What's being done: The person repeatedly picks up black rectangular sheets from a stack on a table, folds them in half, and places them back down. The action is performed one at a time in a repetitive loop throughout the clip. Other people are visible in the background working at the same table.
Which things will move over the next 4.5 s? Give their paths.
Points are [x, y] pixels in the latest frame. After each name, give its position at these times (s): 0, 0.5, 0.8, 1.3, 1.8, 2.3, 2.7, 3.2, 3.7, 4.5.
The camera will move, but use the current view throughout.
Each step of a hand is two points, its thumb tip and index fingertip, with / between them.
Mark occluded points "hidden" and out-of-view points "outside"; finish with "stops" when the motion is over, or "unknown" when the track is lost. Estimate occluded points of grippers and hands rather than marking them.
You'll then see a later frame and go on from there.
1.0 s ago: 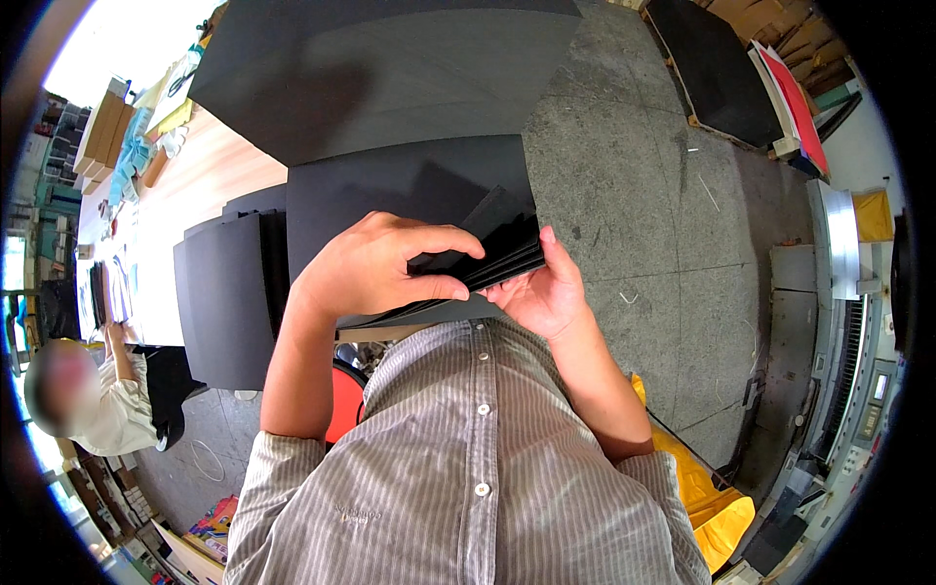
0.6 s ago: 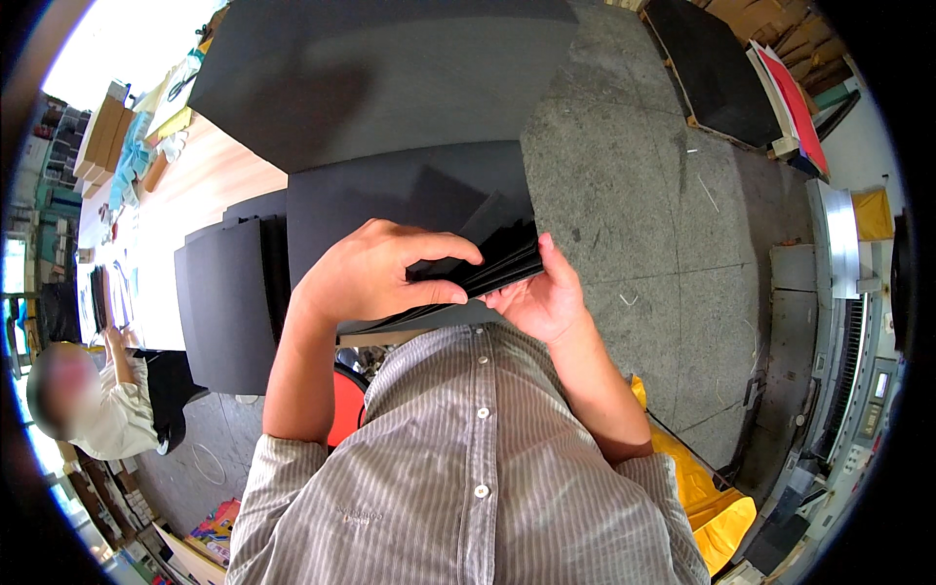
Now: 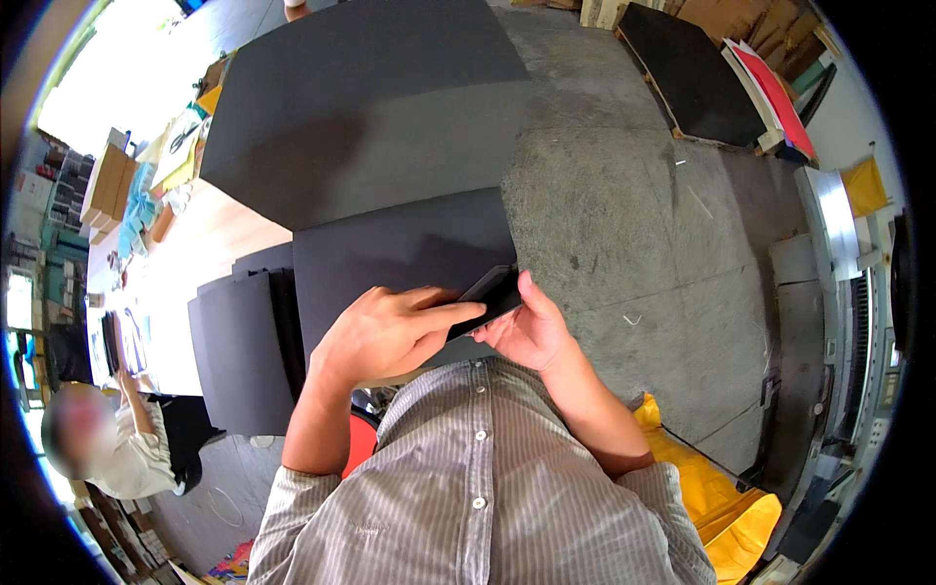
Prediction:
bunch of black rectangular sheets: [483, 295] [469, 304] [468, 304] [467, 306] [467, 308] [469, 308] [471, 308] [472, 307] [473, 310] [478, 294]
left hand: [443, 330]/[471, 305] [447, 339]/[466, 294] [446, 338]/[466, 292] [447, 341]/[465, 294] [450, 343]/[467, 297] [450, 339]/[466, 297] [453, 339]/[467, 296] [453, 337]/[468, 298] [453, 338]/[469, 301] [458, 335]/[492, 292]
right hand: [520, 266]/[496, 299] [519, 262]/[495, 313] [518, 262]/[494, 311] [515, 264]/[496, 307] [512, 266]/[494, 306] [512, 266]/[489, 304] [516, 265]/[490, 304] [520, 267]/[490, 303] [523, 269]/[498, 307] [534, 268]/[486, 279]

